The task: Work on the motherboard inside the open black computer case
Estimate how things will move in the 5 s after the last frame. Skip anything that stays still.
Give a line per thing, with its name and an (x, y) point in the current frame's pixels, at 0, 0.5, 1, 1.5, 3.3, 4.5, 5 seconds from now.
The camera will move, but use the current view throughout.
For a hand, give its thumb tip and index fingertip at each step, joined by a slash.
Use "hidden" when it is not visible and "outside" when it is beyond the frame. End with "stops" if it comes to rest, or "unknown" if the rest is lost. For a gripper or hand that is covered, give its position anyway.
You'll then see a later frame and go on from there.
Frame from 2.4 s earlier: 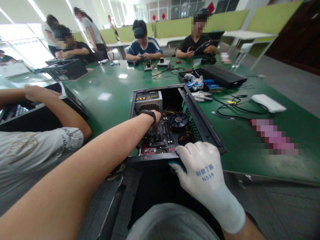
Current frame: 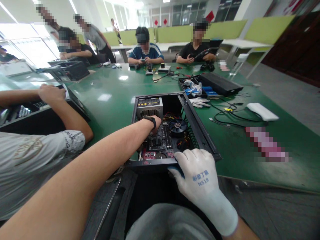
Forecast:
open black computer case: (171, 133) (170, 132) (170, 133) (170, 134) (169, 135) (159, 90) (163, 109)
right hand: (172, 166)/(177, 159) (172, 166)/(177, 159) (171, 166)/(177, 158) (171, 166)/(177, 158) (167, 163)/(178, 157) (158, 98)/(165, 93) (162, 123)/(169, 118)

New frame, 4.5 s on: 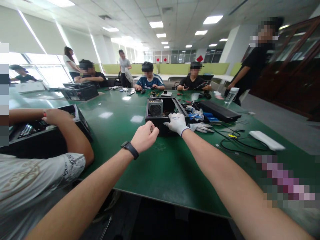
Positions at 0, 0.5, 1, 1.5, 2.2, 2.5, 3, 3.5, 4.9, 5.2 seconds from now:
open black computer case: (166, 115) (171, 135) (182, 167) stops
left hand: (156, 128)/(154, 132) (164, 128)/(163, 124) (163, 163)/(164, 154) (158, 167)/(161, 156) (158, 165)/(161, 155) (158, 166)/(162, 156) stops
right hand: (165, 123)/(171, 118) (171, 149)/(177, 144) (185, 210)/(192, 202) (186, 215)/(193, 206) (185, 214)/(192, 204) (185, 214)/(192, 204) (185, 214)/(192, 204) (185, 214)/(192, 203) (187, 215)/(193, 205) (186, 214)/(193, 205)

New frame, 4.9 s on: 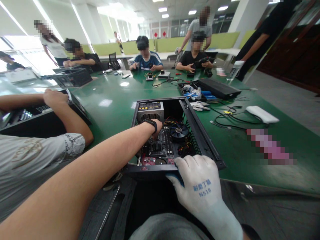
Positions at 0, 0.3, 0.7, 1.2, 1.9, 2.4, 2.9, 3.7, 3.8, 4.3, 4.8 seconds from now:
open black computer case: (172, 137) (172, 137) (172, 138) (172, 137) (172, 138) (172, 138) (172, 137) (159, 102) (159, 98) (158, 93) (161, 102)
left hand: (153, 142)/(156, 132) (153, 142)/(157, 132) (153, 141)/(157, 132) (153, 141)/(156, 132) (154, 142)/(156, 133) (159, 141)/(157, 132) (168, 129)/(162, 127) (154, 99)/(152, 110) (155, 101)/(151, 112) (152, 108)/(148, 119) (155, 102)/(155, 102)
right hand: (172, 173)/(177, 166) (172, 173)/(178, 166) (172, 173)/(178, 166) (172, 173)/(178, 166) (173, 173)/(177, 165) (172, 173)/(177, 166) (172, 173)/(177, 167) (159, 110)/(165, 105) (158, 104)/(164, 100) (158, 99)/(163, 94) (160, 114)/(166, 110)

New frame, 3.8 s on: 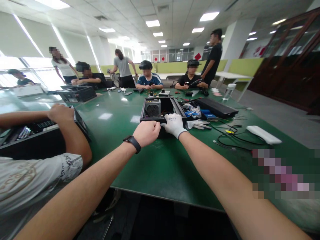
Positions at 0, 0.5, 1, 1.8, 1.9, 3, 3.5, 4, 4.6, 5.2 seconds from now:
open black computer case: (162, 117) (161, 112) (164, 122) (177, 163) stops
left hand: (159, 123)/(156, 134) (156, 130)/(152, 141) (160, 124)/(160, 124) (159, 162)/(161, 156) (158, 164)/(160, 158) (154, 165)/(157, 155) stops
right hand: (161, 124)/(167, 119) (160, 118)/(165, 114) (164, 135)/(169, 130) (181, 210)/(188, 199) (182, 214)/(189, 203) stops

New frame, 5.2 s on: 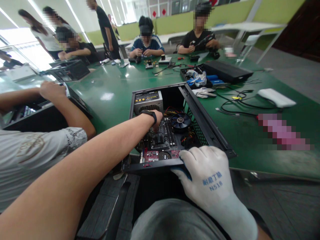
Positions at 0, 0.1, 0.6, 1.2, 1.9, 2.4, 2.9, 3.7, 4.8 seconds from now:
open black computer case: (174, 128) (174, 128) (173, 128) (174, 128) (173, 128) (170, 122) (162, 90) (161, 85) (175, 125)
left hand: (154, 133)/(157, 124) (155, 133)/(157, 124) (155, 134)/(157, 125) (156, 136)/(158, 125) (163, 131)/(158, 125) (171, 101)/(166, 107) (149, 80)/(150, 89) (141, 90)/(141, 93) (159, 129)/(160, 122)
right hand: (176, 165)/(183, 159) (176, 165)/(183, 159) (176, 166)/(183, 159) (176, 166)/(183, 159) (175, 166)/(183, 160) (174, 149)/(181, 142) (163, 98)/(169, 92) (161, 93)/(168, 88) (178, 162)/(183, 154)

